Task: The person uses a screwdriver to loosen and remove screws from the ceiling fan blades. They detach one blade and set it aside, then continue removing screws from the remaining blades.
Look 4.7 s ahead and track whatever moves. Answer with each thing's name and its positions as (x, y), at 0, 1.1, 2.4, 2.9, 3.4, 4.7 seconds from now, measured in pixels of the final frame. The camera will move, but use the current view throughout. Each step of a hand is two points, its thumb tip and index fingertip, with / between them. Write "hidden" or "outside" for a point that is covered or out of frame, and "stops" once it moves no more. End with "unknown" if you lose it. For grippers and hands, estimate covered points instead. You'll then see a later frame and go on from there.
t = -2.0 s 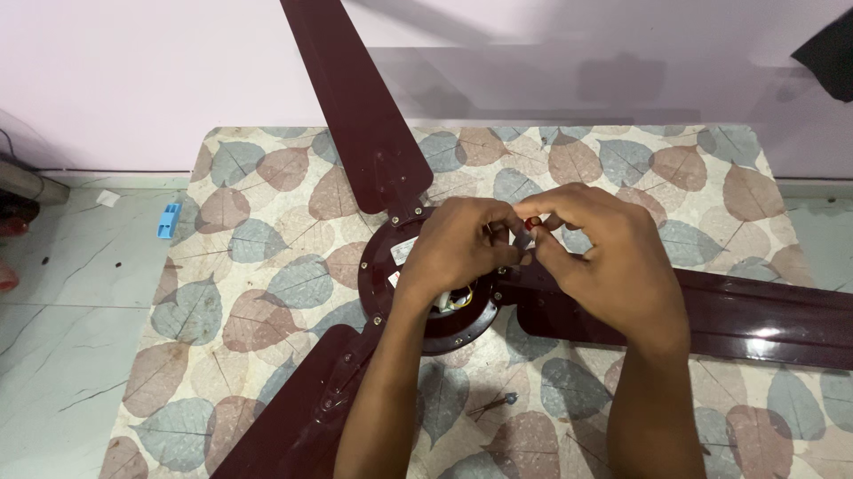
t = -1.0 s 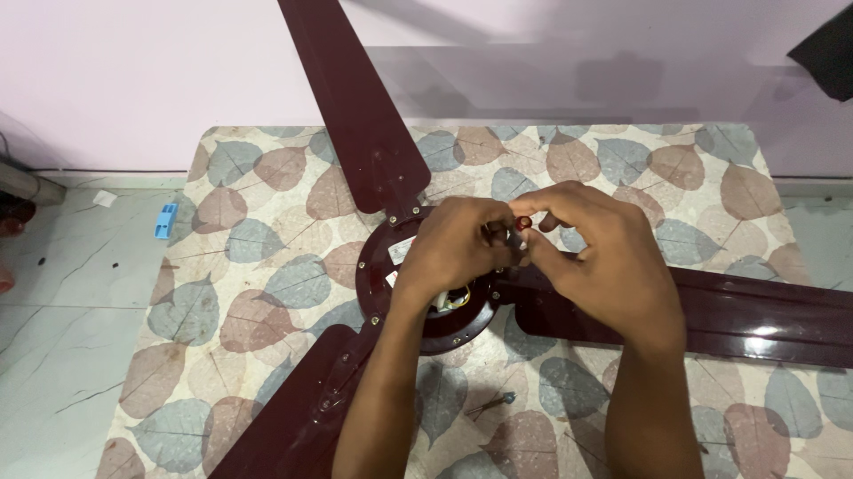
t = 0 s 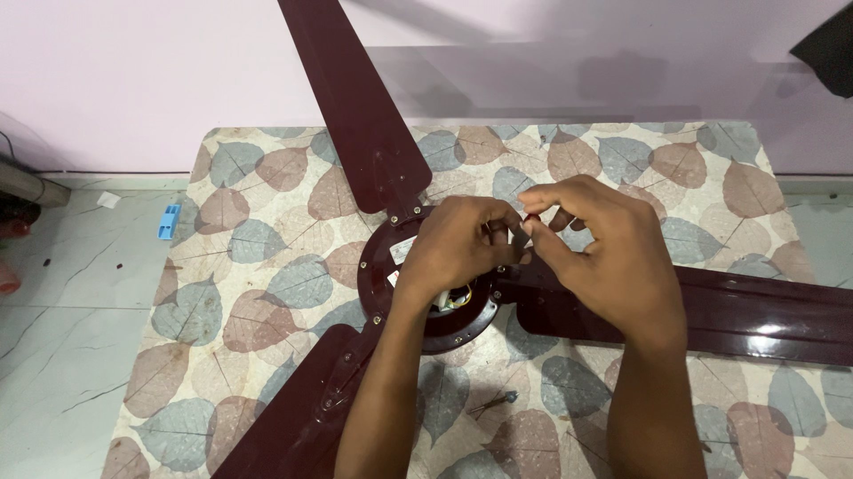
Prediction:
clear screwdriver with red cap: (524, 232) (520, 233) (501, 222) stops
left hand: (514, 256)/(510, 246) (515, 257)/(513, 242) (513, 224)/(504, 228) (520, 214)/(510, 220) stops
right hand: (528, 225)/(523, 196) (525, 229)/(523, 183) (518, 276)/(521, 262) (508, 279)/(507, 260) (506, 275)/(498, 262) (518, 244)/(524, 231)

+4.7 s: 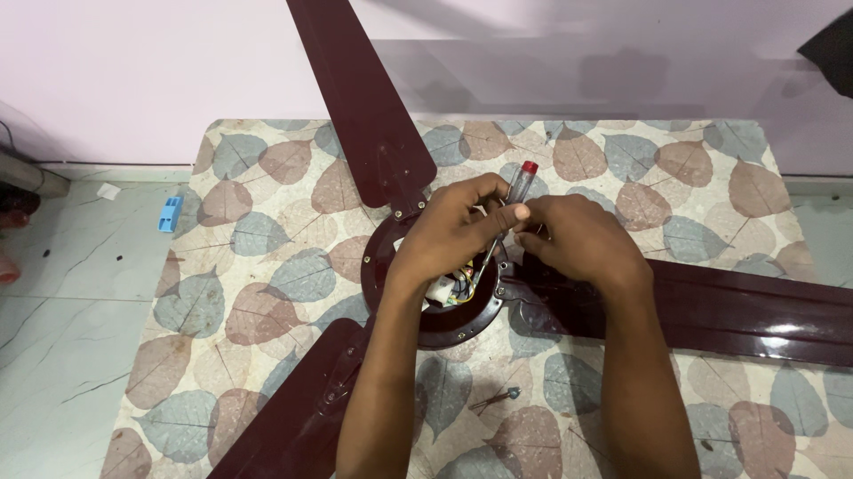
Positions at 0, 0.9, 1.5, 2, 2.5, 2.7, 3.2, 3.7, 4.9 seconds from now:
clear screwdriver with red cap: (507, 213) (524, 200) (534, 207) (523, 249) (502, 247) (505, 247) (524, 229) (534, 224) (529, 243)
left hand: (526, 211)/(515, 220) (539, 209)/(524, 213) (542, 214)/(532, 217) (529, 262)/(512, 264) (507, 262)/(487, 255) (507, 264)/(485, 261) (522, 250)/(514, 238) (534, 242)/(532, 224) (525, 264)/(524, 254)
right hand: (522, 240)/(528, 228) (529, 213)/(541, 201) (535, 236)/(537, 221) (526, 296)/(526, 285) (515, 339)/(529, 330) (529, 309)/(552, 309) (543, 240)/(538, 212) (542, 228)/(539, 199) (532, 252)/(538, 236)

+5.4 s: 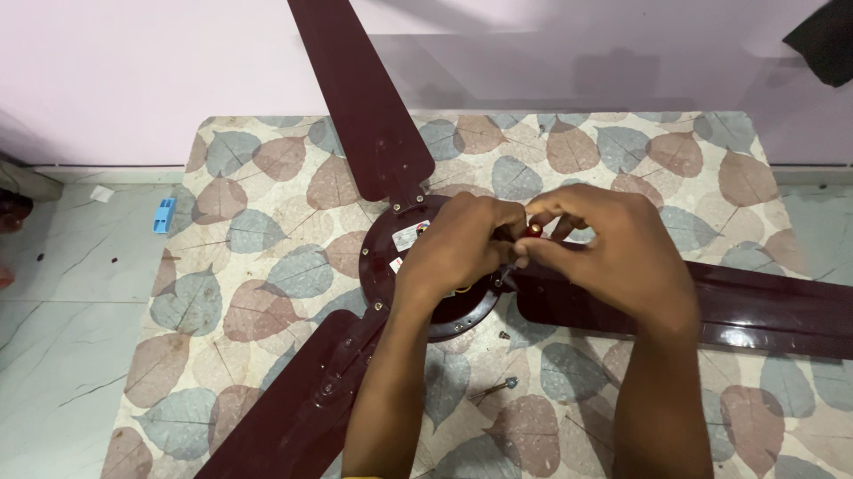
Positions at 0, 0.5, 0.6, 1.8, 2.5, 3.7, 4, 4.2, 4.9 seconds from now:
clear screwdriver with red cap: (525, 237) (522, 248) (521, 247) (522, 255) (525, 252) (532, 259) stops
left hand: (516, 253)/(517, 239) (534, 281)/(518, 253) (532, 284)/(520, 256) (531, 280)/(518, 251) (525, 276)/(535, 262) (528, 277)/(530, 255) (524, 281)/(528, 261) (526, 280)/(523, 263) (530, 294)/(521, 257)
right hand: (523, 245)/(529, 216) (523, 260)/(538, 252) (527, 259)/(534, 251) (532, 266)/(525, 258) (538, 261)/(528, 235) (549, 270)/(526, 246) (539, 275)/(514, 249) (527, 262)/(521, 235) (545, 264)/(528, 248)

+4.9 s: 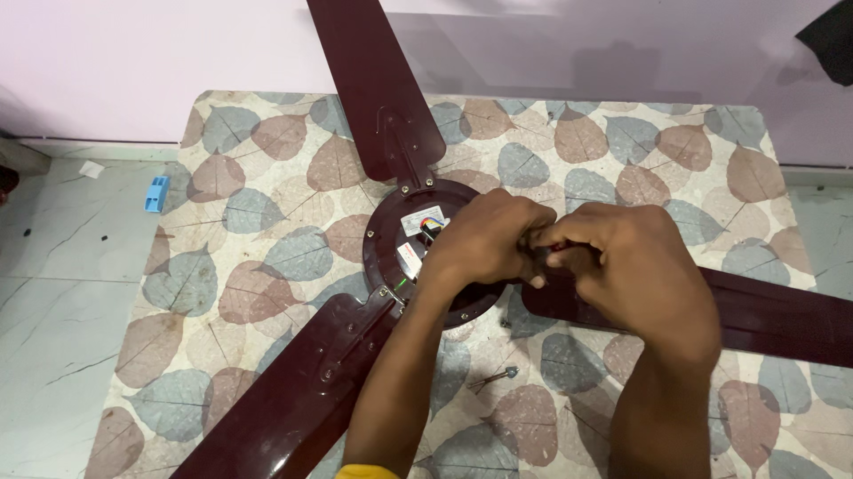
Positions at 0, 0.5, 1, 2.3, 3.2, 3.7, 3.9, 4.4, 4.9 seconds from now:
clear screwdriver with red cap: (542, 251) (538, 251) (543, 239) (535, 251) (536, 241) stops
left hand: (538, 283)/(530, 245) (538, 268)/(529, 253) (539, 266)/(529, 253) (531, 276)/(550, 249) (535, 263)/(534, 253) (531, 256)/(537, 250) stops
right hand: (557, 252)/(540, 235) (569, 264)/(540, 258) (555, 242)/(564, 217) (547, 263)/(527, 235) (540, 244)/(549, 229) (537, 240)/(550, 226) stops

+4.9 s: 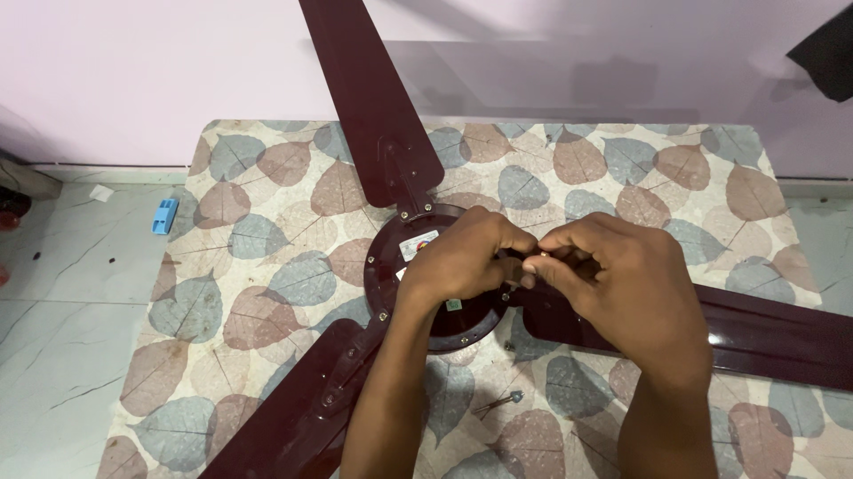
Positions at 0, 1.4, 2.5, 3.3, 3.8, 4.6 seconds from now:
left hand: (531, 278)/(532, 271) (531, 287)/(523, 270) (538, 300)/(534, 271) (533, 290)/(539, 266) stops
right hand: (529, 264)/(547, 249) (538, 276)/(537, 253) (556, 276)/(534, 269) (537, 273)/(531, 257) stops

